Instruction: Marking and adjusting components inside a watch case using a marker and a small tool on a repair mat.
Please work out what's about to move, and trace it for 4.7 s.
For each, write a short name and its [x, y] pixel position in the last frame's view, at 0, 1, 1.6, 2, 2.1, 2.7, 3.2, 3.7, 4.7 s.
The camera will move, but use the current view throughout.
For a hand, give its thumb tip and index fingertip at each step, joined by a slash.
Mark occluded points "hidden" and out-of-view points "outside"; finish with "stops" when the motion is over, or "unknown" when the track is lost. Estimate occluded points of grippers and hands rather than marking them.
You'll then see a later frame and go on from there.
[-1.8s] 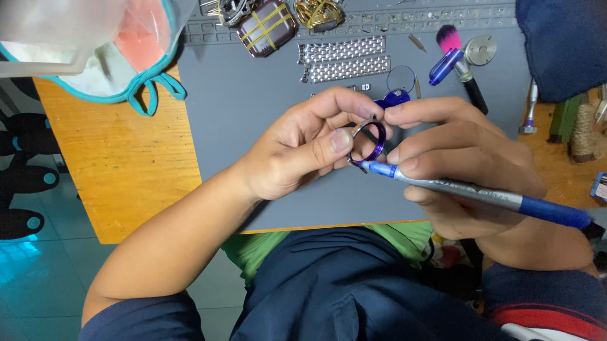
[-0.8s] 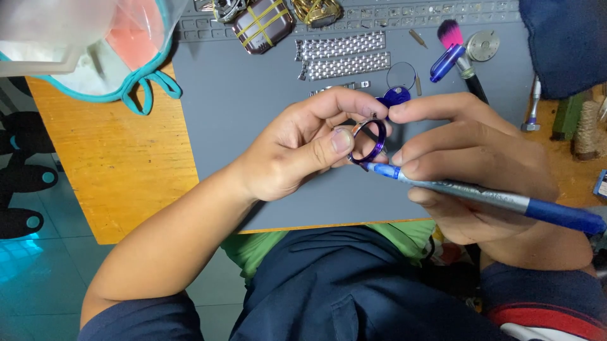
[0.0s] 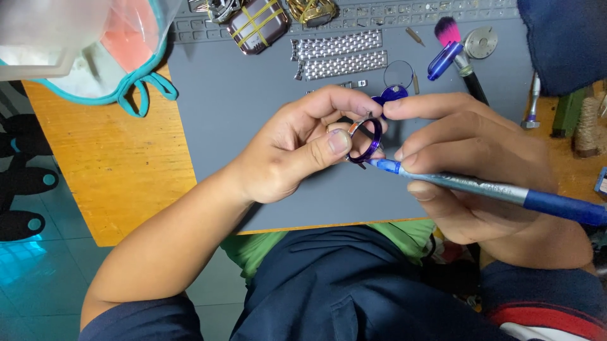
left hand: [345, 139]/[377, 113] [340, 136]/[373, 111] [339, 135]/[373, 110] stops

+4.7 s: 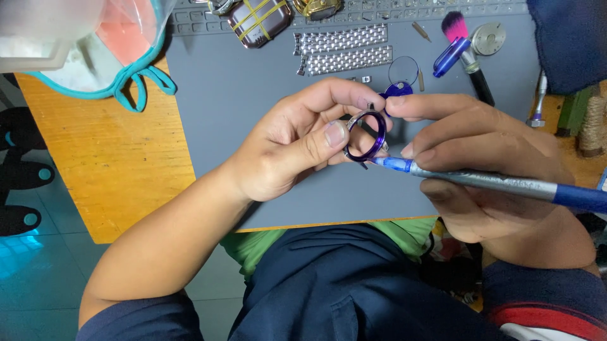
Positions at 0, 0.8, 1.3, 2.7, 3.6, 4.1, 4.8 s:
blue and silver marker pen: [499, 184] [521, 168] [576, 148] [529, 187] [524, 189] [520, 189] [512, 190]
left hand: [341, 134]/[375, 106] [339, 129]/[373, 91] [353, 158]/[365, 93] [358, 164]/[370, 107] stops
right hand: [426, 186]/[424, 159] [469, 174]/[467, 143] [501, 145]/[505, 113] [460, 171]/[454, 146] [452, 168]/[456, 145] [451, 169]/[455, 147] [443, 175]/[450, 147]

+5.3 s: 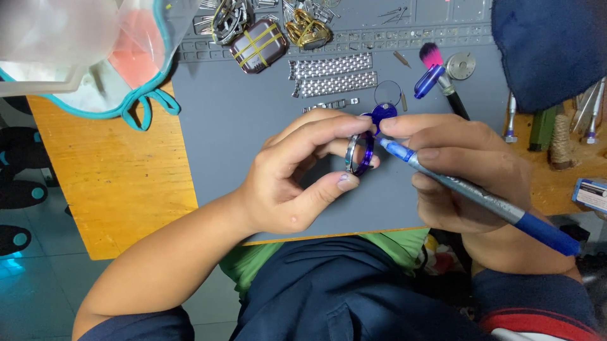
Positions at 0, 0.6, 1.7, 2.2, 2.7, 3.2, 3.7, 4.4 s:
blue and silver marker pen: [476, 194] [477, 196] [467, 199] [459, 200] [458, 200] [452, 205] [451, 205] [463, 202]
left hand: [349, 177]/[362, 122] [347, 174]/[361, 121] [346, 173]/[363, 120] [345, 175]/[367, 122] [347, 175]/[368, 123] [347, 174]/[371, 123] [344, 170]/[374, 128] [345, 168]/[377, 130]
right hand: [420, 178]/[426, 154] [419, 182]/[425, 156] [415, 182]/[421, 161] [411, 188]/[415, 164] [409, 184]/[415, 163] [406, 190]/[413, 166] [407, 194]/[408, 173] [416, 200]/[411, 179]

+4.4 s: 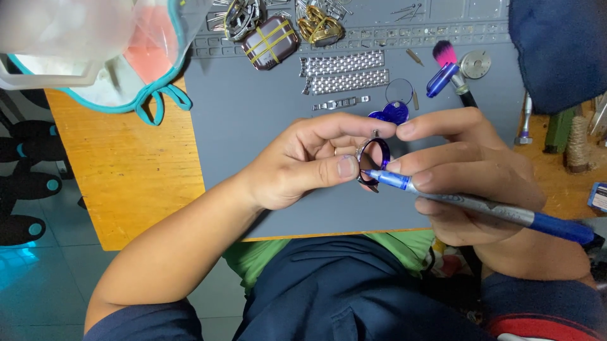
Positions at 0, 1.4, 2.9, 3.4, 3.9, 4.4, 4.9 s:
metal watch case with blue-inked rim: [373, 161] [372, 156] [362, 144] [348, 148] [338, 157] [345, 161] [371, 155]
blue and silver marker pen: [476, 204] [490, 205] [521, 191] [504, 188] [490, 188] [494, 192] [528, 157]
left hand: [355, 167]/[389, 130] [350, 161]/[385, 125] [336, 149]/[368, 114] [326, 129]/[377, 131] [321, 133]/[377, 150] [328, 144]/[378, 151] [365, 180]/[361, 98]
right hand: [427, 200]/[423, 179] [431, 209]/[420, 181] [469, 184]/[474, 157] [447, 182]/[460, 155] [450, 181]/[462, 162] [465, 189]/[473, 167] [490, 162]/[504, 142]

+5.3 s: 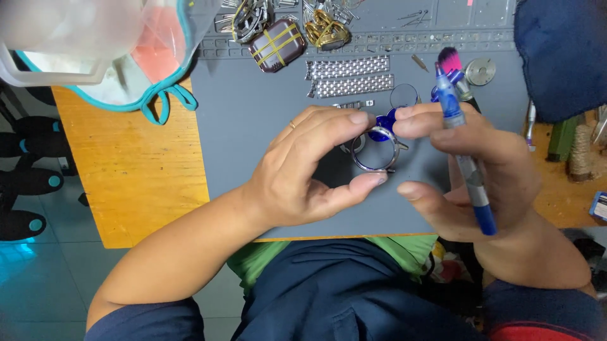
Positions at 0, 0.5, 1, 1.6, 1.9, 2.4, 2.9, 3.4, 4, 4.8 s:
metal watch case with blue-inked rim: [375, 150] [372, 148] [377, 147] [355, 140] [367, 143] [365, 134] [377, 150] [370, 153] [368, 155] [371, 159]
blue and silver marker pen: [465, 152] [458, 150] [456, 150] [489, 178] [485, 190] [472, 176] [483, 195] [461, 196] [453, 197] [459, 198]
left hand: [381, 175]/[356, 121] [382, 179]/[343, 117] [371, 183]/[337, 104] [345, 161]/[349, 100] [352, 166]/[371, 108] [363, 169]/[365, 104] [375, 181]/[378, 115] [375, 179]/[371, 118] [371, 178]/[369, 123] [371, 181]/[377, 130]
right hand: [407, 189]/[444, 139] [401, 172]/[432, 142] [407, 167]/[433, 143] [453, 174]/[450, 145] [447, 191]/[443, 150] [425, 165]/[424, 140] [427, 177]/[420, 154] [405, 178]/[405, 155] [398, 178]/[400, 157] [402, 181]/[402, 161]

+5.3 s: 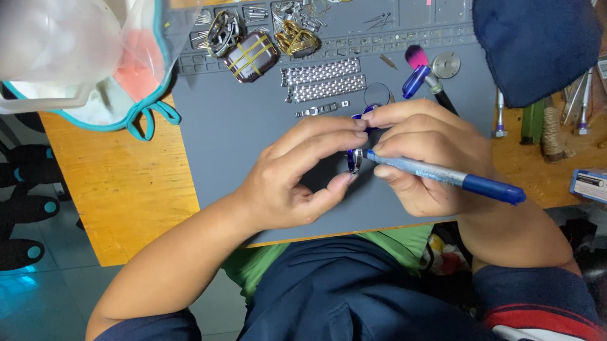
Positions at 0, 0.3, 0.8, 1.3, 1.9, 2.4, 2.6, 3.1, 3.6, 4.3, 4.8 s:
blue and silver marker pen: [438, 173] [442, 163] [446, 129] [452, 123] [451, 120] [440, 113] [441, 114] [449, 128] [454, 139] [451, 152] [448, 154]
left hand: [352, 173]/[360, 140] [353, 178]/[365, 146] [352, 177]/[365, 149] [353, 177]/[362, 151] [353, 179]/[362, 157] [350, 178]/[359, 156] [351, 178]/[357, 151] [348, 182]/[348, 135] [345, 185]/[345, 132] [342, 187]/[344, 133] [341, 187]/[340, 131]
right hand: [384, 169]/[381, 148] [384, 168]/[383, 147] [388, 151]/[383, 142] [395, 148]/[387, 139] [398, 152]/[386, 142] [392, 146]/[380, 145] [395, 147]/[381, 146] [403, 160]/[388, 147] [404, 166]/[393, 149] [403, 179]/[391, 156] [399, 177]/[390, 158]

